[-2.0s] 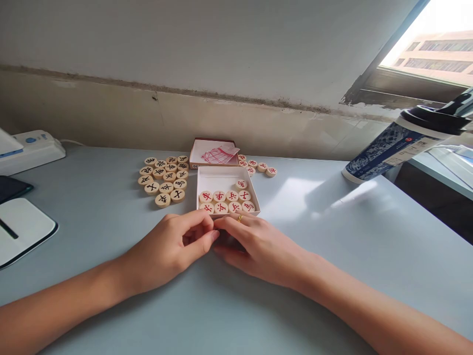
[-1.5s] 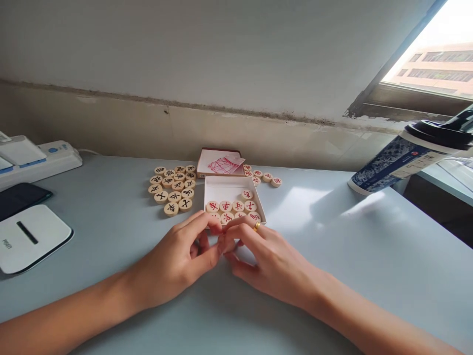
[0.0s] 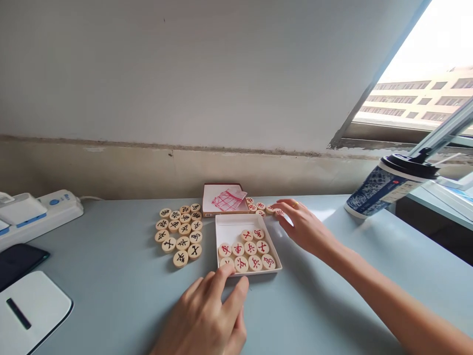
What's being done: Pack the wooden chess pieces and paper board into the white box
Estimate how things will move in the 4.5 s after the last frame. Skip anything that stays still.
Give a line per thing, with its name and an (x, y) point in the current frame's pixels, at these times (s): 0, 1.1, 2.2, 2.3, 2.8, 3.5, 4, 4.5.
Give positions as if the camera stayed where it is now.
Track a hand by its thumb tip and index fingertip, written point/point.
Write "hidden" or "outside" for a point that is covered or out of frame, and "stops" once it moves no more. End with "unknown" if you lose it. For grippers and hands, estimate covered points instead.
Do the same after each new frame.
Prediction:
wooden chess piece with red character: (279, 213) (287, 221) (245, 294) (247, 300) (246, 292) (245, 283) (244, 285) (246, 282)
left hand: (228, 302)/(249, 281) (236, 318)/(249, 332) (248, 298)/(242, 318) (250, 299)/(245, 320) (244, 286)/(233, 325) (253, 293)/(239, 316) (250, 297)/(237, 307) (253, 298)/(247, 298)
right hand: (278, 214)/(268, 212) (288, 223)/(283, 224) (255, 297)/(251, 300) (253, 300)/(251, 308) (256, 305)/(254, 304) (260, 301)/(256, 298) (259, 302)/(252, 292) (261, 297)/(261, 293)

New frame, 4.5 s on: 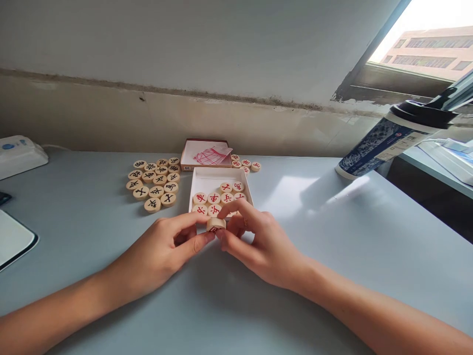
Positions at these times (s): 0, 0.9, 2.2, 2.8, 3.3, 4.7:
wooden chess piece with red character: (216, 226) (217, 226) (212, 241) (214, 233) (215, 232) (210, 231)
left hand: (215, 235)/(213, 238) (210, 234)/(215, 222) (215, 251)/(199, 260) (213, 235)/(204, 254) (207, 234)/(193, 259) (203, 242)/(211, 225)
right hand: (223, 234)/(222, 230) (225, 239)/(219, 229) (207, 256)/(207, 248) (215, 244)/(211, 229) (213, 246)/(214, 227) (217, 243)/(222, 226)

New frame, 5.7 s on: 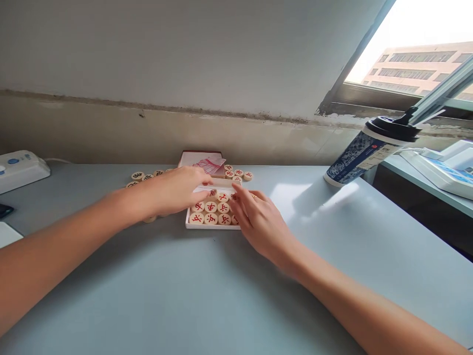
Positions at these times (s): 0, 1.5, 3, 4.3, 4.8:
wooden chess piece with red character: (212, 192) (208, 206) stops
wooden chess piece with red character: (237, 179) (237, 179) (237, 179) (249, 189) (211, 245)
shallow white box: (217, 204) (216, 219) (203, 210) (206, 208) (204, 203)
left hand: (209, 190)/(208, 195) (191, 240)/(199, 229) (199, 249)/(188, 255) (191, 236)/(184, 243) (192, 255)/(188, 269)
right hand: (233, 202)/(229, 188) (230, 201)/(220, 209) (224, 214)/(221, 224) (247, 193)/(243, 190) (212, 254)/(204, 247)

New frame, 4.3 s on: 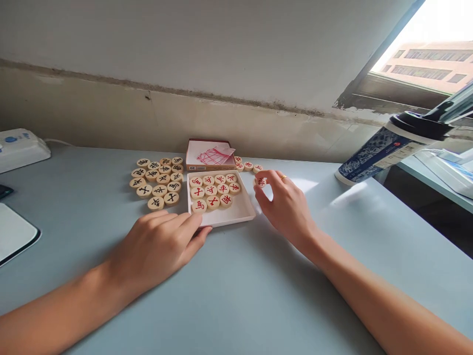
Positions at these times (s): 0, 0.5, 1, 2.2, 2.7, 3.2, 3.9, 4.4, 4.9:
wooden chess piece with red character: (261, 181) (222, 237) (224, 243) (218, 229) (221, 224) (217, 228) (215, 223) (220, 222) (241, 202)
left hand: (202, 227)/(194, 234) (204, 247)/(200, 261) (217, 244)/(197, 262) (216, 229)/(205, 247) (215, 226)/(210, 242) (216, 232)/(212, 235) (215, 227)/(214, 232) (216, 230)/(219, 213) (204, 228)/(214, 230)
right hand: (260, 186)/(256, 182) (225, 246)/(217, 239) (222, 255)/(216, 241) (225, 233)/(211, 226) (225, 230)/(220, 227) (226, 234)/(219, 228) (228, 235)/(215, 232) (226, 234)/(225, 234) (244, 207)/(241, 210)

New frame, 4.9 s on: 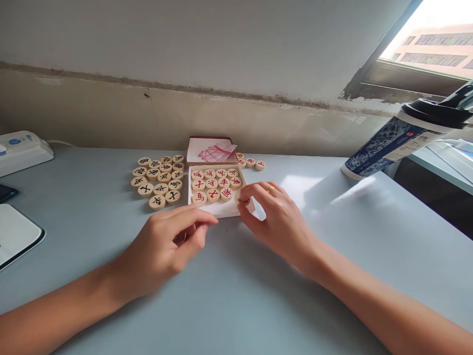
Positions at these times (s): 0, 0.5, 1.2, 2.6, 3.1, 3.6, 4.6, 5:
wooden chess piece with red character: (242, 199) (239, 201) (239, 191) stops
wooden chess piece with red character: (259, 165) (259, 165) (259, 165) (264, 180) (222, 232) (211, 238) (215, 227) (218, 225)
left hand: (205, 226)/(215, 228) (201, 226)/(212, 220) (202, 225)/(211, 223) (201, 225)/(210, 220) (214, 242)/(198, 255) (210, 248)/(199, 257) (218, 232)/(216, 233) (218, 229)/(219, 233)
right hand: (245, 205)/(242, 207) (239, 204)/(237, 207) (235, 215)/(235, 207) (264, 183)/(259, 183) (229, 243)/(216, 241) (223, 253)/(211, 239) (227, 236)/(219, 228) (233, 232)/(228, 231)

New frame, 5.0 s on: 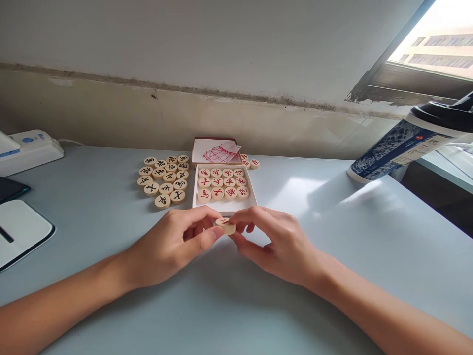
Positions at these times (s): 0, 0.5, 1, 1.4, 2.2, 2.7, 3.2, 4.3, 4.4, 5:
wooden chess piece with red character: (225, 226) (226, 226) (225, 233) (224, 240) (226, 232) (223, 241) (223, 228) (228, 224) (233, 217) (248, 204)
left hand: (224, 230)/(223, 233) (224, 237)/(222, 232) (223, 245)/(211, 249) (224, 249)/(205, 258) (219, 234)/(214, 252) (224, 237)/(205, 257) (220, 236)/(224, 235) (221, 228)/(226, 214) (215, 223)/(222, 202) (204, 222)/(216, 213)
right hand: (238, 233)/(233, 231) (231, 243)/(230, 235) (228, 244)/(222, 229) (222, 256)/(225, 244) (226, 242)/(226, 228) (229, 242)/(219, 235) (231, 240)/(222, 226) (233, 237)/(228, 231) (238, 226)/(234, 223) (251, 206)/(249, 208)

